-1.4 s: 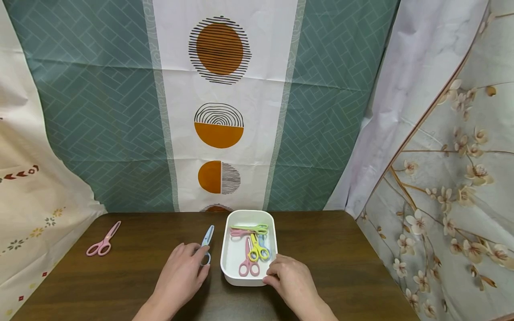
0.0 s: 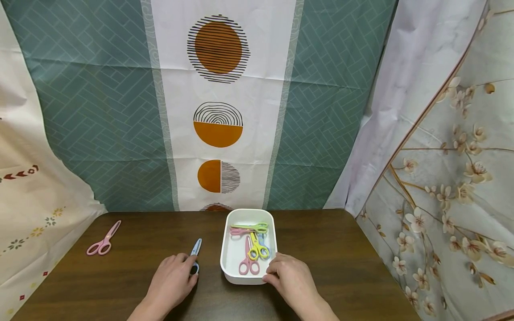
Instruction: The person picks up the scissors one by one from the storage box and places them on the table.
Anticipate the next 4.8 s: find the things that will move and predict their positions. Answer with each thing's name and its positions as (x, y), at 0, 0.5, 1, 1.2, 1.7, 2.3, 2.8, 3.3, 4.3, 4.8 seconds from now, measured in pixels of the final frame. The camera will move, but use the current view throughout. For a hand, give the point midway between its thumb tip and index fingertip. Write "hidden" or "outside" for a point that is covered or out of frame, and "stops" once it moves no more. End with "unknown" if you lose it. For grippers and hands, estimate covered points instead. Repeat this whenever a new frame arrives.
light blue scissors: (194, 254) (194, 255) (194, 255) (194, 255) (194, 255) (194, 255) (192, 254) (185, 248) (172, 239) (162, 236)
left hand: (193, 268) (193, 271) (194, 272) (194, 277) (195, 281) (195, 279) (195, 277) (189, 271) (176, 258) (166, 252)

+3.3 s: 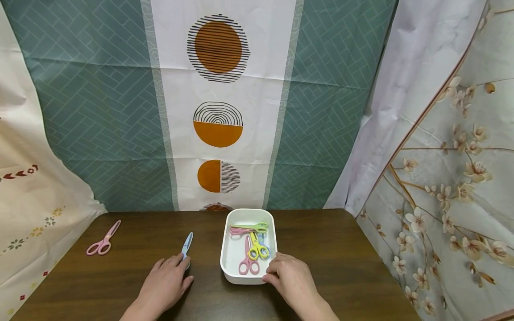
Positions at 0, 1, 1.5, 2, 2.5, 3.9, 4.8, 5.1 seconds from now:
light blue scissors: (185, 248) (171, 239) (162, 236) (153, 233) (146, 230) (131, 228) (127, 227) (126, 227)
left hand: (189, 270) (175, 258) (166, 252) (157, 248) (150, 246) (137, 242) (133, 242) (131, 242)

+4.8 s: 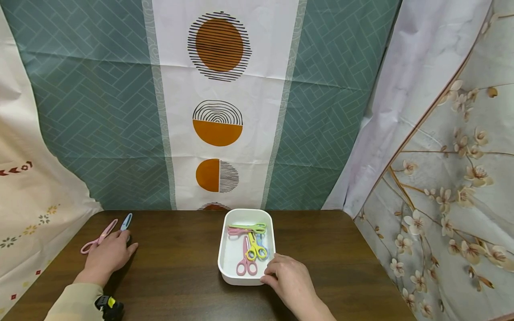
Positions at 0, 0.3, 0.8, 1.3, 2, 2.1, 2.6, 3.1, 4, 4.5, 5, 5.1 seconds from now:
left hand: (129, 241) (127, 241) (127, 243) (128, 242) (128, 241) (128, 240) (138, 235) (155, 235) (177, 240) (188, 242) (198, 242) (202, 243)

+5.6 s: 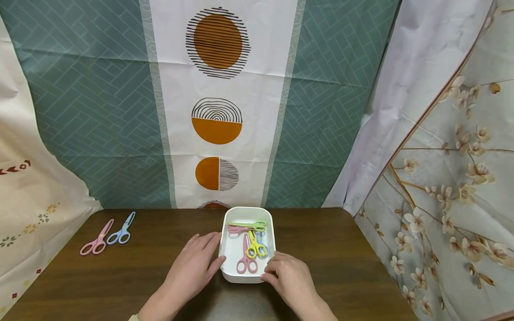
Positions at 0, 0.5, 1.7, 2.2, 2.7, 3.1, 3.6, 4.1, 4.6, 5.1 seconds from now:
left hand: (219, 248) (232, 252) (246, 257) (246, 265) (247, 266) (245, 265) (247, 266) (246, 262) (248, 258) (249, 252)

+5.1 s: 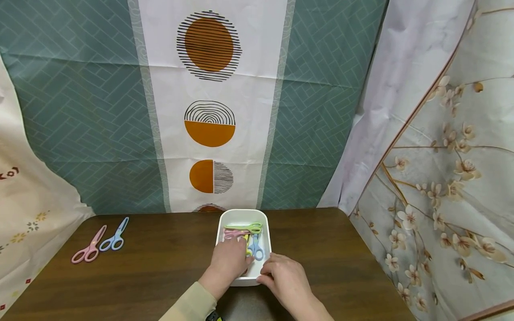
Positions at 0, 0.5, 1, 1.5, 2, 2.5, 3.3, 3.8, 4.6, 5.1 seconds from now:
yellow scissors: (247, 247) (247, 246) (246, 245) (245, 245) (242, 244) (238, 244) (232, 242) (226, 240) (211, 241) (202, 241)
left hand: (244, 254) (242, 255) (241, 256) (239, 255) (237, 256) (235, 257) (230, 255) (223, 254) (210, 252) (200, 251)

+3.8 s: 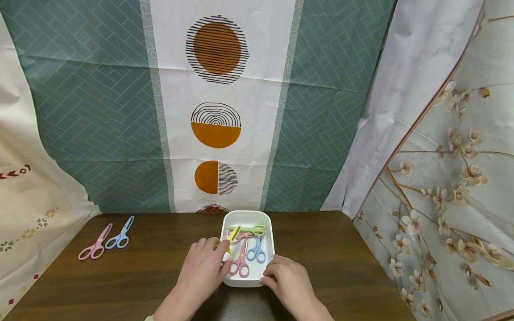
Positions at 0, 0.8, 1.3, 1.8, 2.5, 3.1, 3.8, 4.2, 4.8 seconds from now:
yellow scissors: (230, 241) (216, 241) (206, 240) (199, 243) (193, 249) (190, 250) stops
left hand: (227, 254) (214, 252) (205, 251) (197, 253) (190, 259) (188, 264) (188, 264) (191, 264) (193, 273)

